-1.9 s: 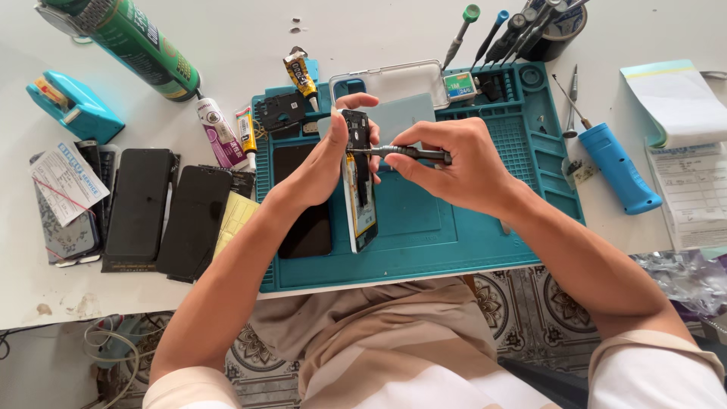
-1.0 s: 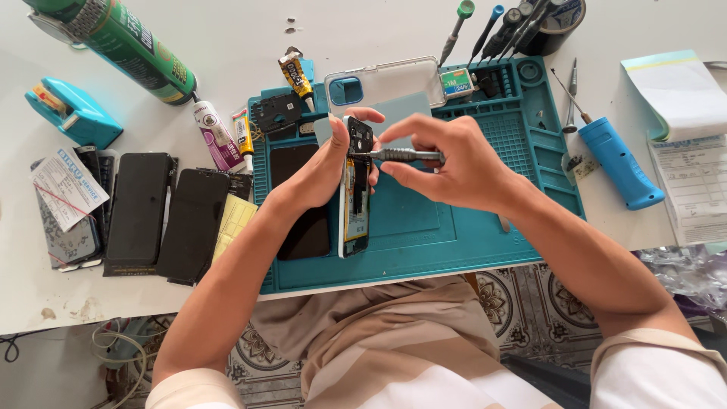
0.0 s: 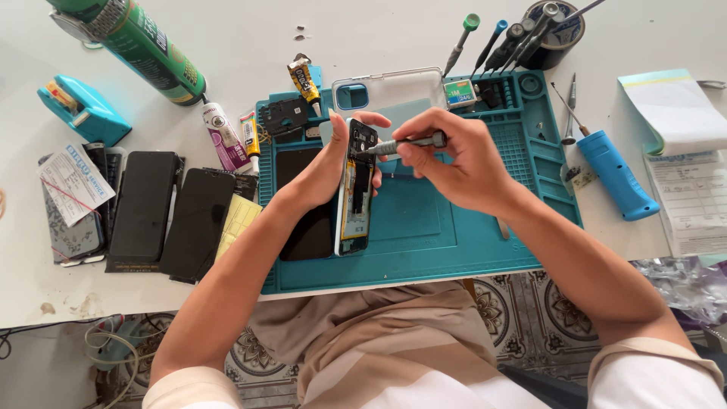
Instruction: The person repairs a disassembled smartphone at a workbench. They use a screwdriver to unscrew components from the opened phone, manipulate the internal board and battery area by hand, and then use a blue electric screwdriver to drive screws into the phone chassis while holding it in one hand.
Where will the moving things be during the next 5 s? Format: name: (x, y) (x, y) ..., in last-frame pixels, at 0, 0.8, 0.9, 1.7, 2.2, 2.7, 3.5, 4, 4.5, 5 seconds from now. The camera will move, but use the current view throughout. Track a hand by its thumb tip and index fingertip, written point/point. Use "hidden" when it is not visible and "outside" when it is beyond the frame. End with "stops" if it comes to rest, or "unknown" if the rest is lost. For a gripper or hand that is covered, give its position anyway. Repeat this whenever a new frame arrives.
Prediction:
opened smartphone with exposed battery: (357, 187) (359, 187) (358, 189) (370, 197) (367, 192) (385, 176) (386, 192) (410, 219) (415, 217) (417, 212)
gray precision screwdriver: (402, 145) (404, 140) (406, 139) (413, 153) (412, 152) (453, 121) (396, 167) (399, 192) (423, 136) (430, 133)
left hand: (329, 117)/(387, 126) (335, 116)/(391, 127) (338, 116)/(391, 130) (350, 123)/(400, 139) (344, 118)/(396, 137) (368, 184)/(381, 118) (317, 129)/(374, 128) (368, 137)/(379, 145) (381, 235)/(371, 178) (385, 248)/(374, 188)
right hand: (401, 150)/(398, 138) (402, 150)/(419, 122) (402, 151)/(415, 123) (405, 168)/(417, 119) (404, 158)/(406, 129) (439, 124)/(462, 115) (391, 240)/(404, 163) (430, 247)/(408, 201) (426, 157)/(422, 130) (429, 139)/(438, 125)

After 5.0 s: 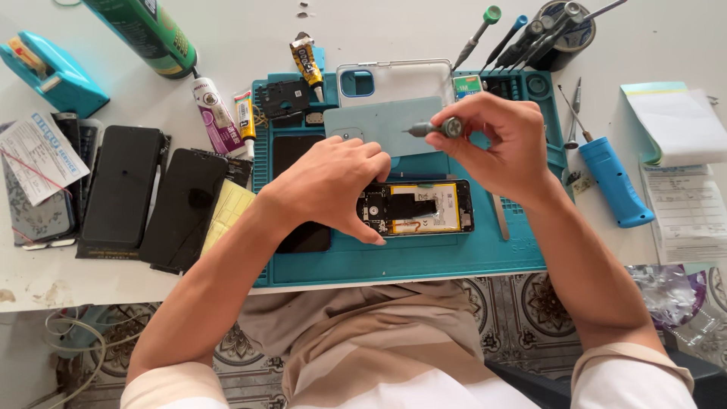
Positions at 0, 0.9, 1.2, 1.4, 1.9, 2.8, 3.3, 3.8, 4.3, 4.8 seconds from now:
gray precision screwdriver: (433, 128) (388, 215) (388, 217) (388, 217) (388, 218) (403, 228) (411, 221) (402, 222) stops
left hand: (379, 243)/(371, 182) (383, 231)/(371, 208) (382, 230)/(368, 206) (387, 233)/(367, 208) (388, 240)/(391, 227) (380, 258)/(357, 209) (378, 254)/(397, 220) (387, 246)/(397, 228) stops
right hand: (432, 134)/(442, 120) (398, 217)/(396, 205) (395, 218)/(395, 207) (396, 219)/(396, 207) (400, 225)/(391, 209) (402, 269)/(404, 221) (404, 256)/(413, 209) (397, 252)/(402, 208) (393, 247)/(397, 207) (394, 247)/(397, 207)

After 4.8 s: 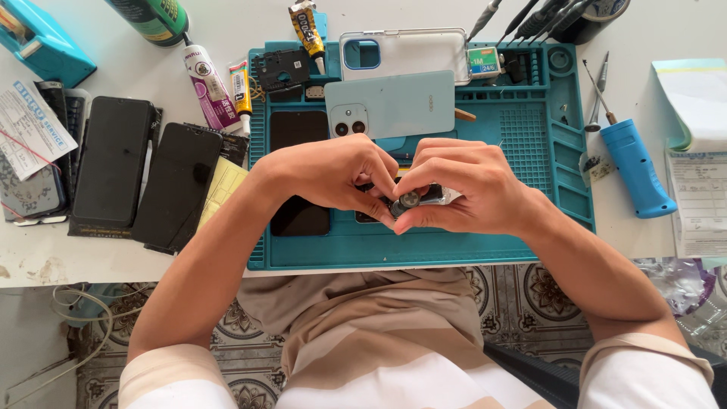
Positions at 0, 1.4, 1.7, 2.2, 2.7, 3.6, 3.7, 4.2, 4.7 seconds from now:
gray precision screwdriver: (403, 202) (436, 130) (434, 131) (417, 167) (385, 202) (368, 201) (368, 197) (370, 187) (371, 201)
left hand: (389, 228)/(401, 215) (378, 160)/(378, 147) (380, 155)/(376, 147) (395, 144)/(381, 137) (397, 149)/(383, 139) (401, 148)/(387, 136) (403, 147)/(391, 136) (406, 148)/(392, 137) (355, 117)/(363, 109)
right hand: (397, 232)/(402, 191) (426, 129)/(456, 105) (424, 131)/(454, 107) (410, 182)/(428, 149) (383, 223)/(390, 190) (365, 212)/(362, 187) (369, 213)/(362, 195) (368, 212)/(363, 187) (377, 203)/(379, 187)

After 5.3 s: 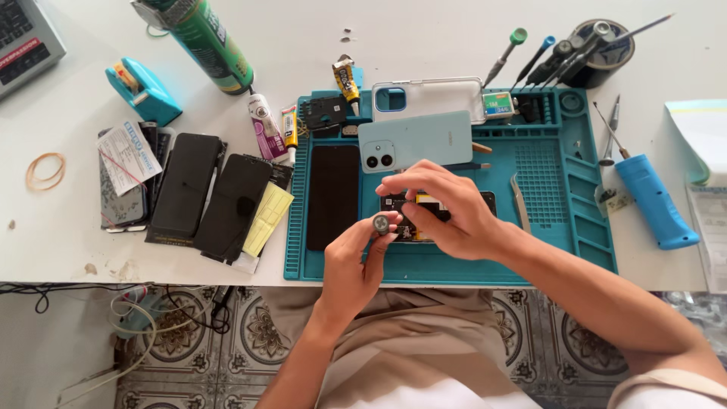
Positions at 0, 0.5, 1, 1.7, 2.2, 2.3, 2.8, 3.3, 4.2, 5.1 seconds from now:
gray precision screwdriver: (383, 225) (378, 224) (382, 226) (390, 220) (398, 206) (394, 211) (386, 217) (393, 209) (397, 205) (409, 185)
left hand: (387, 233)/(390, 216) (386, 228)/(390, 213) (387, 239)/(381, 219) (338, 244)/(351, 266) (354, 249)/(371, 253) (351, 252)/(368, 251) (352, 256)/(368, 244) (354, 252)/(371, 244) (357, 250)/(373, 244) (377, 244)/(386, 238)
right hand: (403, 207)/(384, 181) (404, 196)/(395, 164) (377, 240)/(381, 216) (385, 233)/(387, 210) (396, 217)/(402, 194) (393, 224)/(396, 200) (384, 230)/(388, 205) (392, 219)/(397, 195) (397, 209)/(402, 187) (410, 189)/(419, 170)

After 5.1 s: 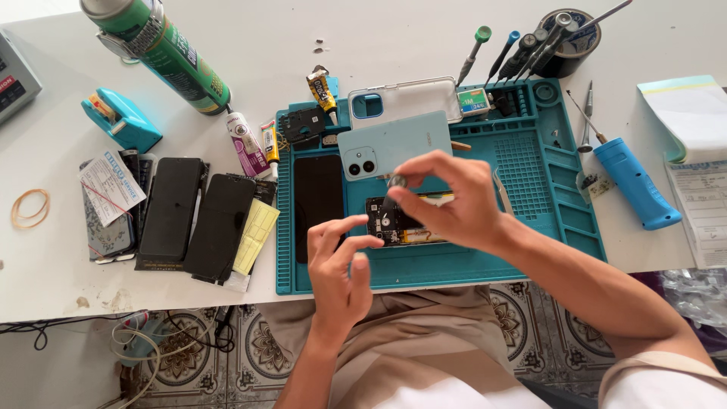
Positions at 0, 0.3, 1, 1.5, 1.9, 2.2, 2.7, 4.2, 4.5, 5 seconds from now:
gray precision screwdriver: (394, 187) (406, 166) (416, 156) (394, 194) (386, 197) (385, 190) (387, 187) (381, 181) stops
left hand: (368, 249)/(378, 242) (423, 232)/(404, 202) (425, 227)/(390, 189) (415, 242)/(380, 199) (416, 249)/(339, 187) (413, 248)/(341, 188) (415, 246)/(357, 190) (406, 253)/(335, 186) (398, 254)/(344, 195) (386, 242)/(371, 222)
right hand: (396, 192)/(403, 172) (406, 164)/(417, 146) (414, 154)/(428, 137) (390, 200)/(396, 180) (388, 209)/(390, 184) (388, 200)/(389, 176) (390, 195)/(393, 172) (382, 189)/(380, 166) stops

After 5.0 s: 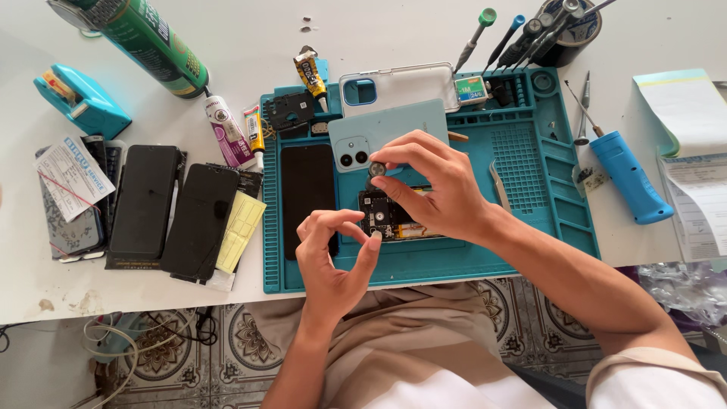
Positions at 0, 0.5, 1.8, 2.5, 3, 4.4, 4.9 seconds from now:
gray precision screwdriver: (376, 174) (402, 150) (415, 140) (422, 142) (425, 140) (483, 149) (493, 182)
left hand: (378, 236)/(363, 216) (427, 229)/(391, 190) (430, 244)/(369, 182) (414, 248)/(366, 185) (408, 250)/(350, 180) (425, 257)/(387, 185) (472, 266)/(437, 204)
right hand: (375, 183)/(375, 159) (402, 148)/(409, 130) (412, 134)/(426, 120) (426, 137)/(436, 118) (427, 132)/(439, 116) (493, 143)/(503, 127) (515, 184)/(525, 171)

